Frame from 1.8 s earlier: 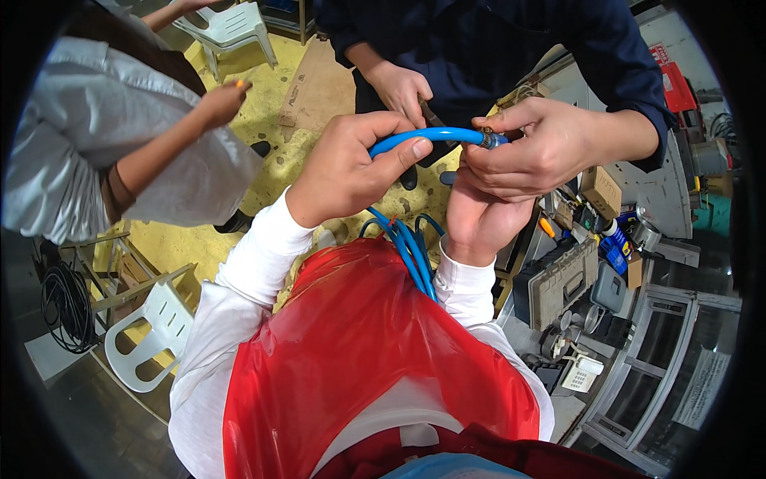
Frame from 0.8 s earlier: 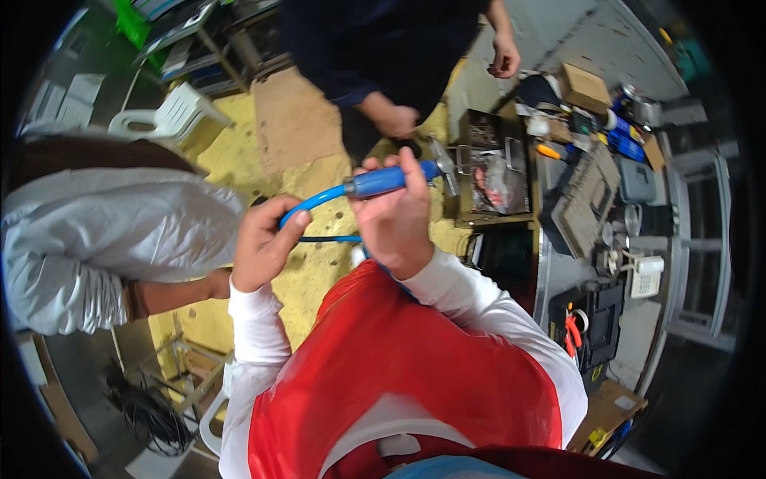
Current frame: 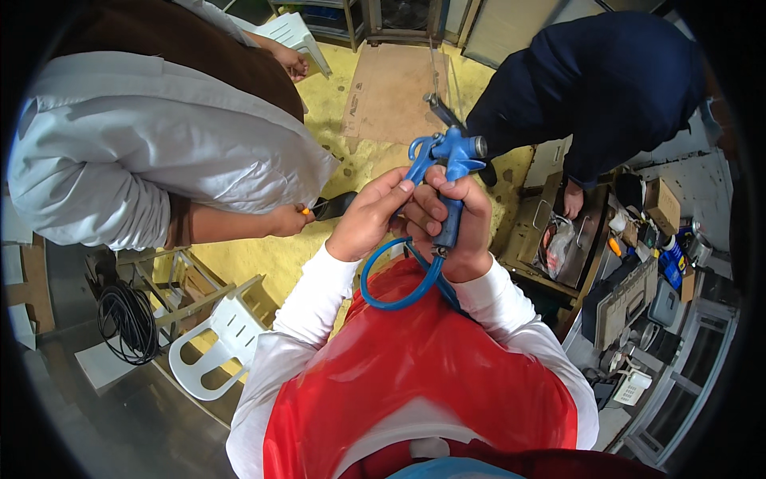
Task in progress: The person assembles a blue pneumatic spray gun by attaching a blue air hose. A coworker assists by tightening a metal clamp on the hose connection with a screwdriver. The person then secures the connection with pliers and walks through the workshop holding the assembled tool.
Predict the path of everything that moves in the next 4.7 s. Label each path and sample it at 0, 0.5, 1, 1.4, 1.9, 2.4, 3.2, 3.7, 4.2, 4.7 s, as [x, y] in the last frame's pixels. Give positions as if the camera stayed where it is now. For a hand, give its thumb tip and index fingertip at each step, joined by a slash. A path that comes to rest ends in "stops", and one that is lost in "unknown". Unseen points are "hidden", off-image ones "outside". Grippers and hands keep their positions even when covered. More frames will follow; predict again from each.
blue spray gun with three needles: [454, 158] [463, 62] [493, 17] outside outside outside outside outside outside outside
blue air hose: [401, 302] [419, 138] [441, 29] outside outside outside outside outside outside outside
black-framed glass door: [509, 30] [509, 30] [509, 30] [509, 30] outside outside outside outside [587, 11] outside
left hand: [410, 180]/[428, 176] [424, 66]/[439, 78] [448, 22]/[456, 29] outside outside outside outside outside outside outside
right hand: [447, 176]/[444, 190] [450, 69]/[441, 75] [480, 12]/[471, 14] outside outside outside outside outside outside outside

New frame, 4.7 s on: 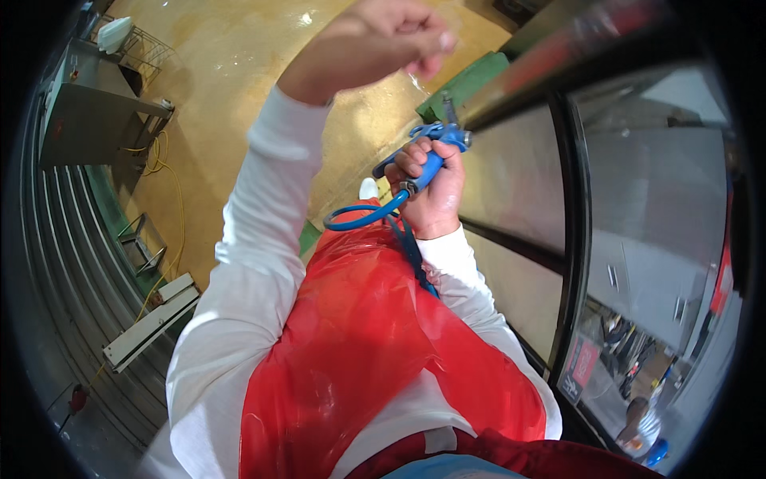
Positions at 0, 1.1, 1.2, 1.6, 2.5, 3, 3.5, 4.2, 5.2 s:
blue spray gun with three needles: [438, 144] outside outside hidden hidden hidden hidden hidden hidden
blue air hose: [389, 218] outside outside outside hidden hidden hidden hidden hidden
left hand: [452, 43]/[439, 54] outside outside outside unknown
right hand: [439, 142]/[432, 152] outside outside unknown

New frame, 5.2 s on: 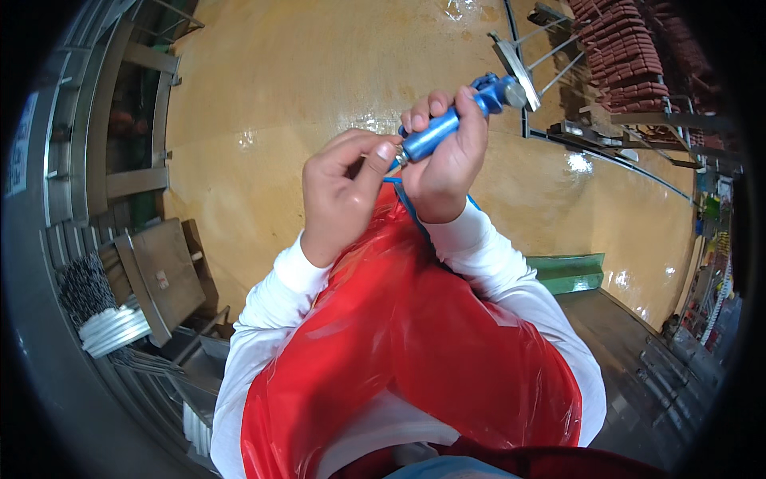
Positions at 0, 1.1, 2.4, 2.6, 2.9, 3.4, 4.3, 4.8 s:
blue air hose: [402, 195] outside hidden hidden hidden hidden hidden hidden
left hand: [388, 146]/[394, 146] outside unknown

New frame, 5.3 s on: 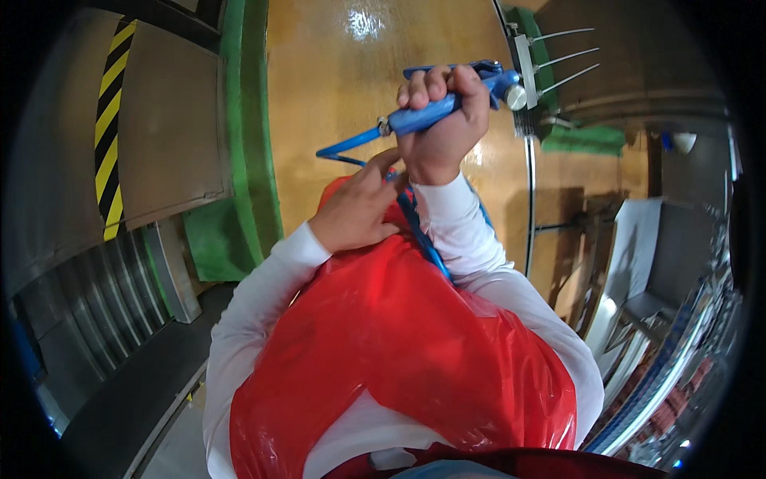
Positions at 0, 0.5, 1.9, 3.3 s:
blue spray gun with three needles: [481, 89] outside hidden hidden
blue air hose: [405, 204] outside hidden hidden
left hand: [403, 207]/[413, 172] outside unknown

